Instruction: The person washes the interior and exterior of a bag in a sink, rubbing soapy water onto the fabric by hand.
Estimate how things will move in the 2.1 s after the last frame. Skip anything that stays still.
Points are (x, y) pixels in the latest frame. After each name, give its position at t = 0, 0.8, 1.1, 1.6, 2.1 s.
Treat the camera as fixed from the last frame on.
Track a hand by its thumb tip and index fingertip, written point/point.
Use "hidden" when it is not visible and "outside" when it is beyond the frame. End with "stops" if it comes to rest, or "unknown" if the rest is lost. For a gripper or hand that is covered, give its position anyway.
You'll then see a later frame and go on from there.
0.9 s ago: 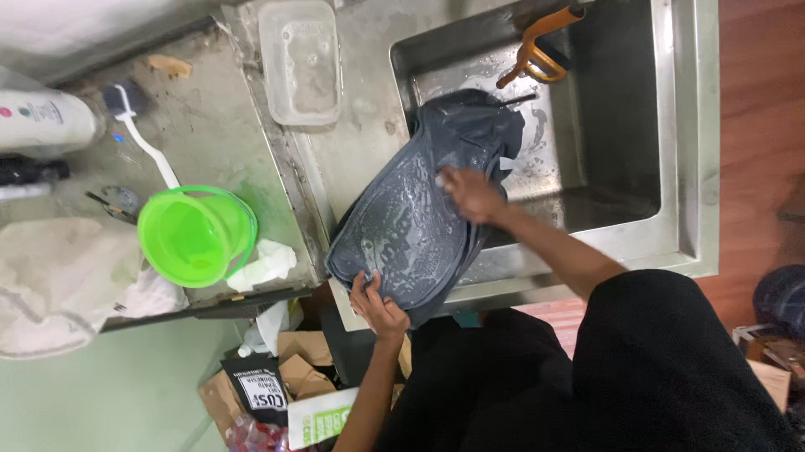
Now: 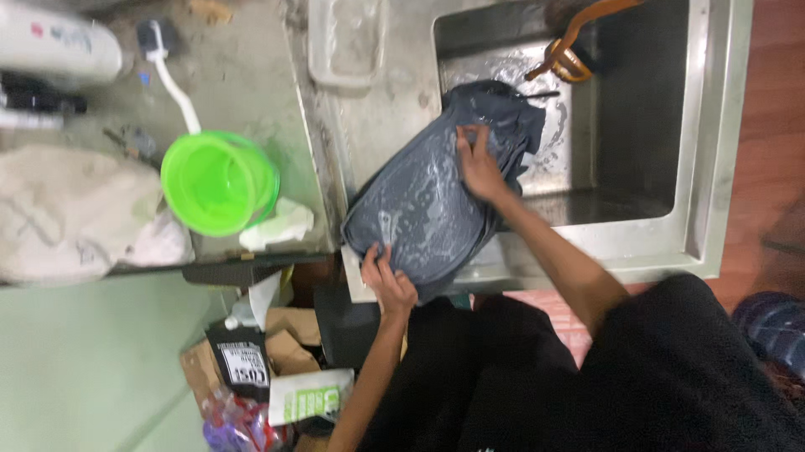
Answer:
dark grey fabric bag: (440, 191) (434, 205) (428, 214) (433, 210) (436, 208)
small wooden scrub brush: (469, 138) (388, 256) (390, 267) (381, 247) (389, 218)
left hand: (395, 270)/(388, 246) (387, 280)/(364, 256) (379, 285)/(356, 259) (376, 288)/(355, 260) (381, 282)/(355, 258)
right hand: (460, 137)/(464, 131) (378, 276)/(380, 262) (388, 278)/(383, 268) (371, 259)/(371, 255) (384, 228)/(382, 218)

